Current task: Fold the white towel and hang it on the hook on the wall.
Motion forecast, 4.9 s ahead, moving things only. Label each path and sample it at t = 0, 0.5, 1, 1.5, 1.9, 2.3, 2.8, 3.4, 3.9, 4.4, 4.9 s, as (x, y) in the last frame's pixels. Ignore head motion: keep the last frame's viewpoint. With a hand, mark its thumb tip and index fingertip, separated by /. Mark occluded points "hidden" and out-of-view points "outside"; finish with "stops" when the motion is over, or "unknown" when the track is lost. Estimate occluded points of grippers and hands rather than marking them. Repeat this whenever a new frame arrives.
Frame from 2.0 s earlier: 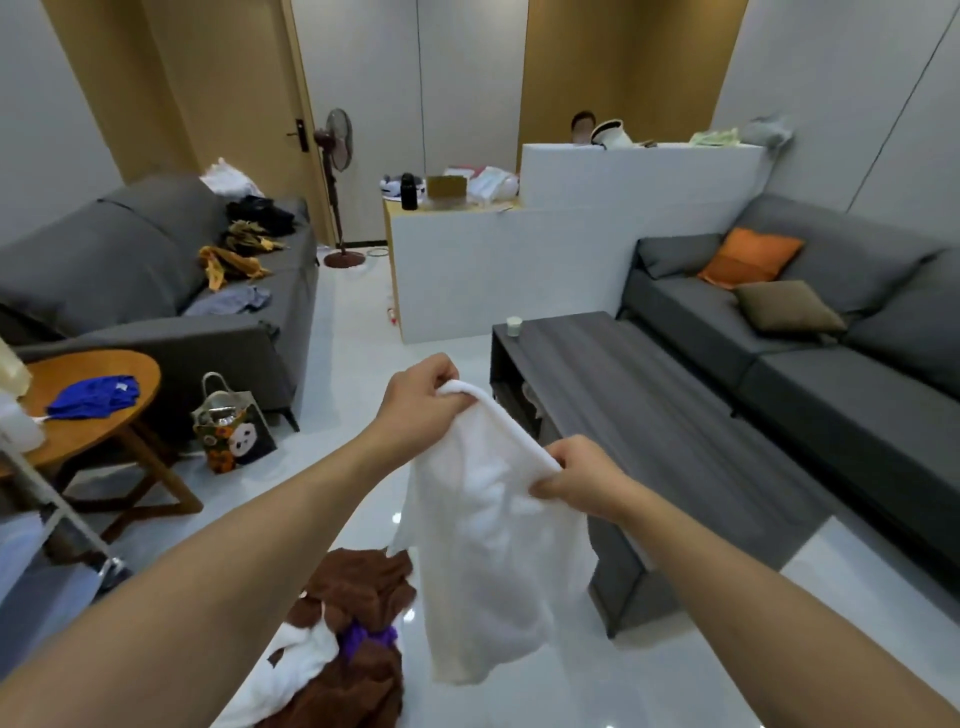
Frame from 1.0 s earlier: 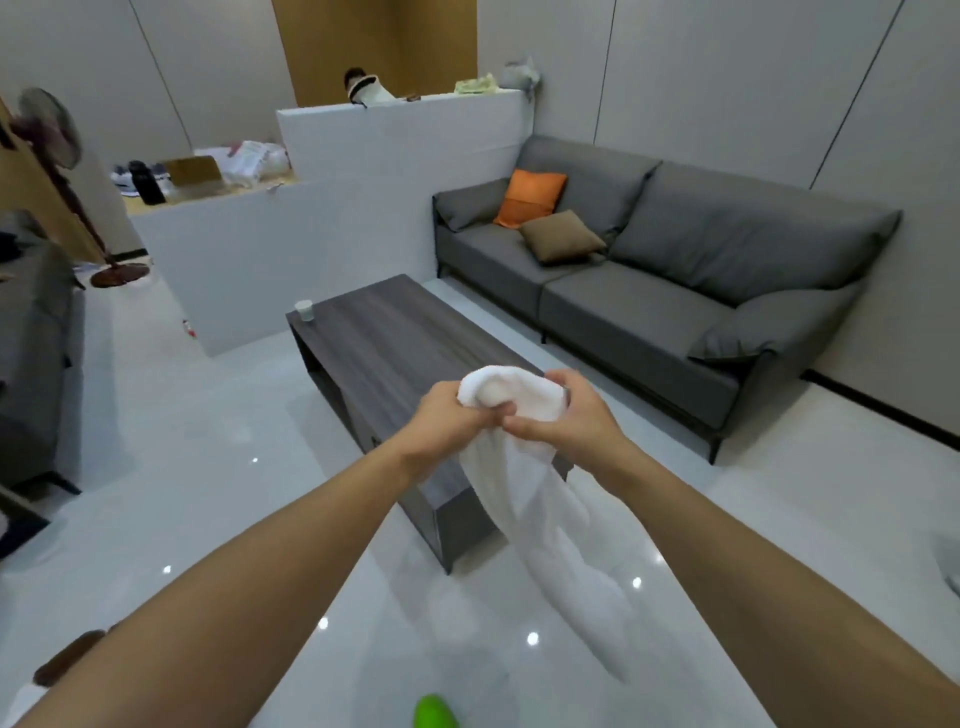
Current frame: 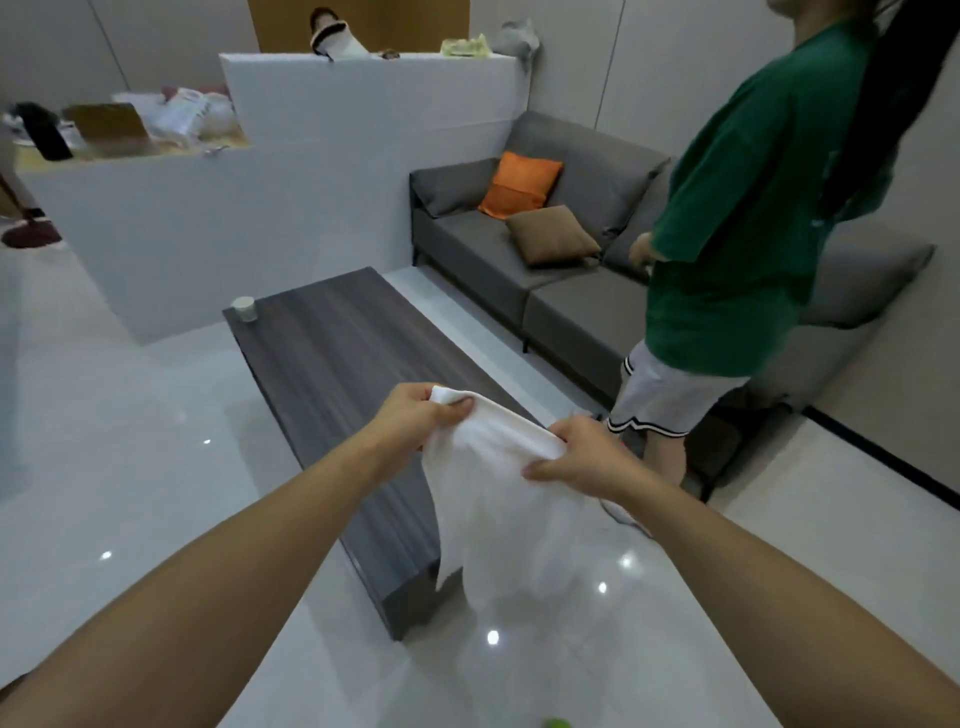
white towel: (502, 503) (490, 446) (448, 399) (372, 306) (353, 224) (408, 301) (450, 402) (416, 432) (402, 456) (407, 468) (411, 475)
left hand: (473, 400)/(468, 408) (422, 358)/(412, 365) (327, 326)/(328, 335) (241, 212)/(252, 220) (231, 157)/(234, 166) (333, 314)/(338, 316) (387, 415)/(384, 425) (335, 446)/(337, 455) (317, 467)/(319, 473) (345, 496)/(344, 505) (403, 544)/(405, 551)
right hand: (521, 470)/(539, 462) (577, 386)/(580, 391) (505, 287)/(497, 295) (412, 180)/(405, 186) (417, 134)/(405, 143) (475, 266)/(466, 271) (507, 350)/(502, 356) (433, 368)/(437, 375) (404, 392)/(413, 401) (442, 422)/(447, 425) (485, 450)/(491, 451)

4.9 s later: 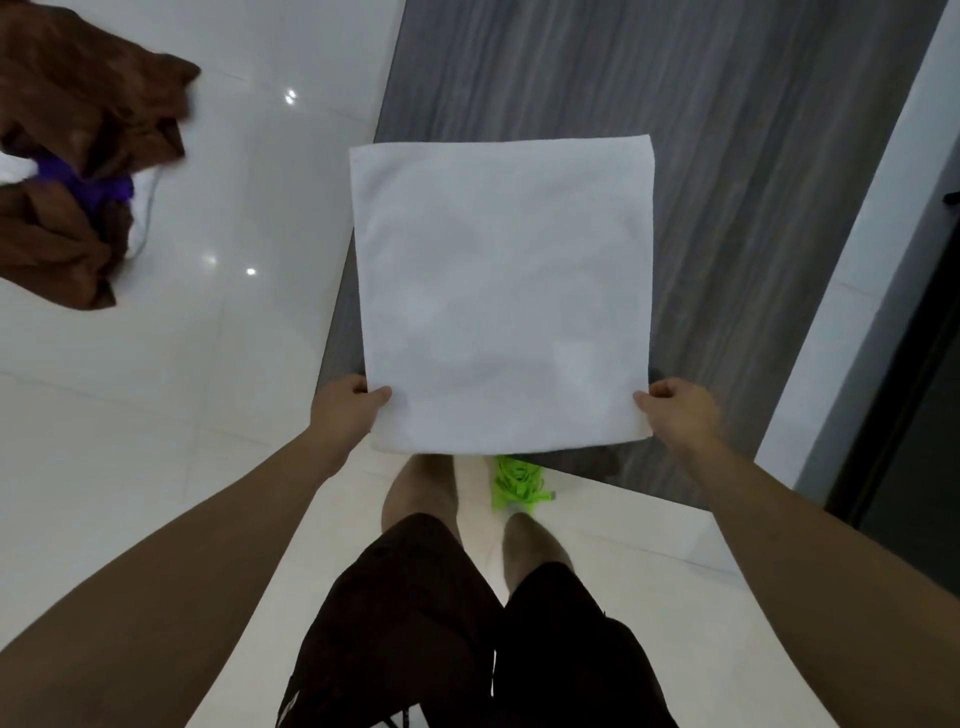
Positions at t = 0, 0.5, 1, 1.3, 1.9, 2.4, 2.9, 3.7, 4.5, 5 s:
white towel: (506, 296) (512, 311) (535, 355) (507, 436) outside hidden outside outside outside outside
left hand: (387, 387)/(384, 394) (390, 457)/(380, 458) (397, 497)/(376, 490) (319, 548)/(329, 530) unknown
right hand: (638, 388)/(646, 393) (650, 442)/(652, 447) (705, 466)/(711, 454) (731, 488)/(720, 473) unknown

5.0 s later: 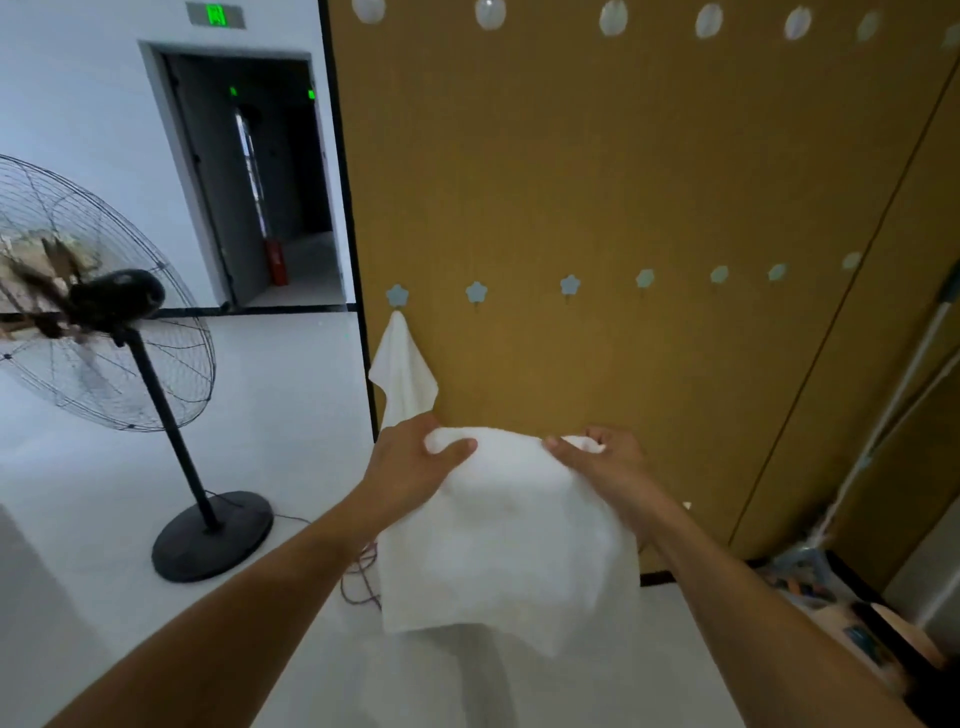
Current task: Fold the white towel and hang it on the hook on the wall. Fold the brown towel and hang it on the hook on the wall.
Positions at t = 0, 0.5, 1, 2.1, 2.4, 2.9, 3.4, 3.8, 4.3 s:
white towel: (507, 537) (508, 477) (484, 396) (483, 392) (480, 399) (470, 408) (481, 400) (486, 412) (486, 412)
left hand: (473, 432)/(450, 436) (482, 365)/(462, 373) (458, 301)/(448, 311) (464, 314)/(466, 309) (467, 314)/(470, 309) (469, 324)/(476, 327) (471, 370)/(470, 365) (510, 428)/(514, 412) (698, 609)/(727, 584)
right hand: (547, 438)/(569, 454) (535, 373)/(564, 379) (499, 302)/(517, 311) (498, 319)/(488, 306) (488, 321)/(482, 316) (490, 334)/(485, 344) (484, 381)/(485, 364) (513, 450)/(530, 429) (713, 661)/(770, 650)

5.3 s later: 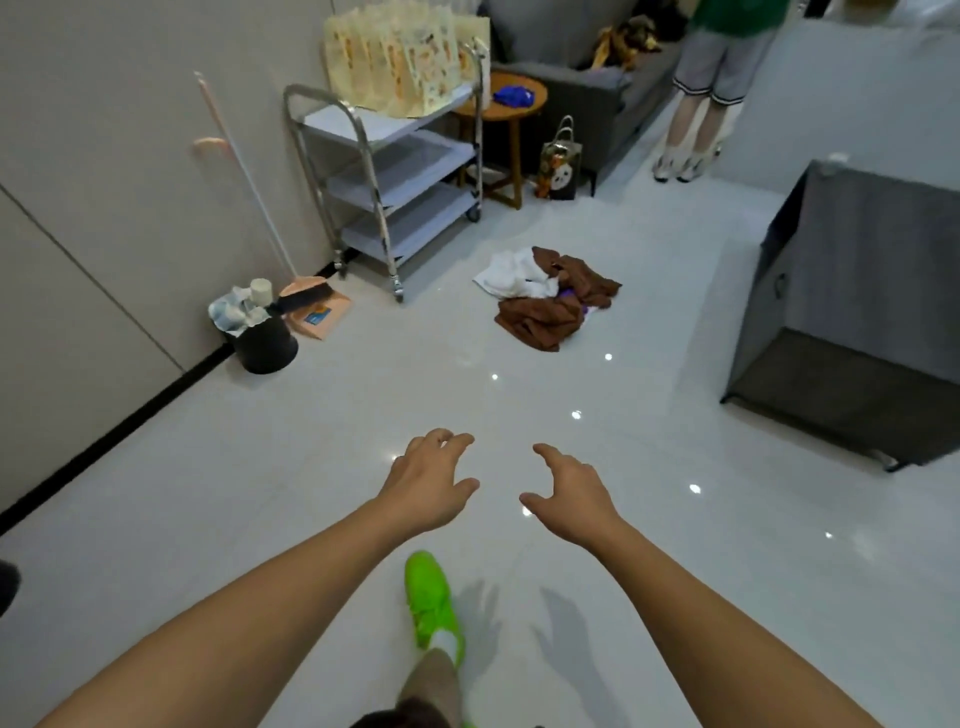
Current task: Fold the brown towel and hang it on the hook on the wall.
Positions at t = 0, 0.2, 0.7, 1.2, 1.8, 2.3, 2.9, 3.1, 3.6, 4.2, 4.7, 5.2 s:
brown towel: (540, 320) (540, 320) (540, 320) (540, 320) (540, 320) (540, 320) (540, 320) (540, 320) (544, 321) (542, 319) (567, 256) (589, 163)
left hand: (475, 475)/(467, 431) (509, 406)/(504, 369) (504, 276)/(501, 254) (494, 232)/(488, 220) (521, 191)/(515, 184) (531, 180)/(527, 178) (528, 203)/(523, 206) (528, 232)/(522, 235) (541, 286)/(536, 288) (552, 282)/(547, 285) (574, 218)/(575, 215) (598, 104)/(596, 105)
right hand: (521, 491)/(538, 442) (548, 429)/(570, 393) (538, 307)/(558, 286) (526, 256)/(541, 244) (553, 203)/(564, 199) (563, 191)/(572, 192) (570, 216)/(578, 223) (575, 248)/(581, 255) (577, 300)/(582, 305) (571, 296)/(571, 298) (585, 221)/(583, 212) (604, 122)/(606, 119)

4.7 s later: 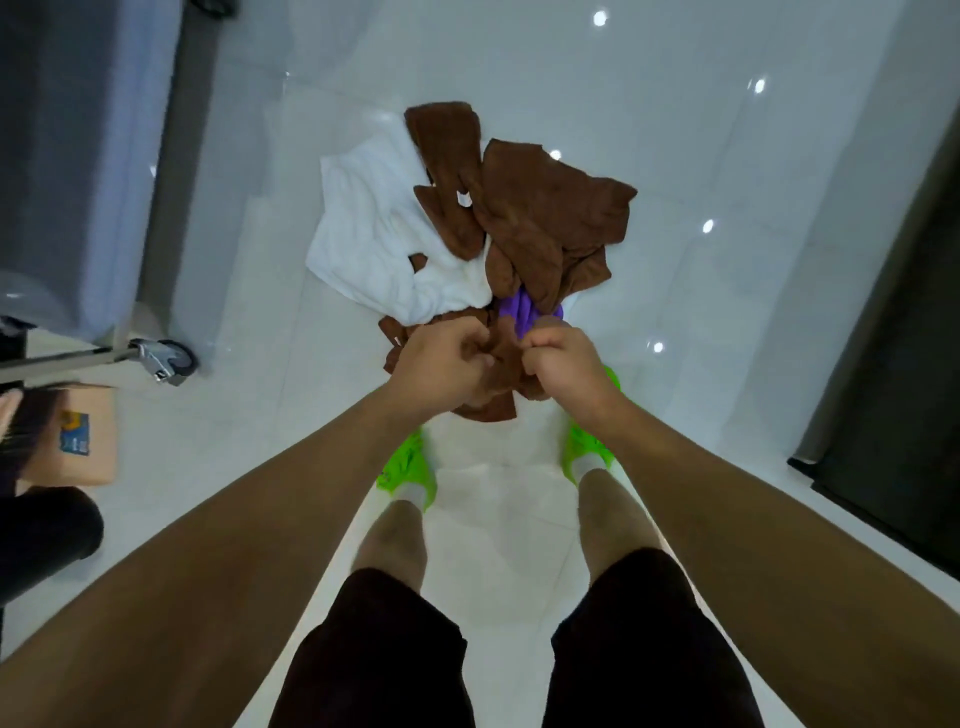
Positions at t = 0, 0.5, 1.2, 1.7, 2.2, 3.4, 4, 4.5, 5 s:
brown towel: (492, 360) (502, 238) hidden hidden hidden outside hidden hidden hidden
left hand: (488, 362)/(489, 355) outside unknown
right hand: (526, 363)/(516, 368) (576, 219)/(601, 146) unknown

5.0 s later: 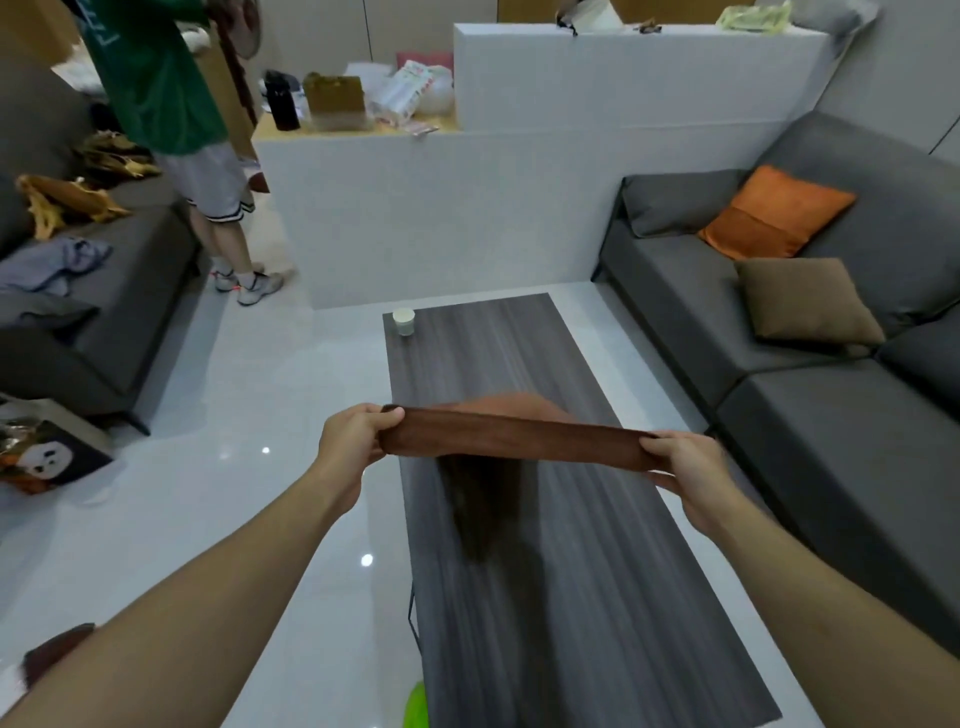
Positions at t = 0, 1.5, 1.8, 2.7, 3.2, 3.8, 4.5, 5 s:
brown towel: (510, 429) (551, 625) (537, 570) (517, 569) (517, 566) (453, 704) hidden hidden
left hand: (402, 416)/(397, 417) (426, 617)/(430, 623) (440, 531)/(442, 539) (450, 673)/(440, 681) (453, 671)/(451, 680) outside unknown
right hand: (644, 446)/(637, 441) (653, 594)/(665, 605) (612, 515)/(615, 522) (606, 656)/(616, 661) (600, 657)/(605, 664) (564, 668)/(567, 684) outside unknown

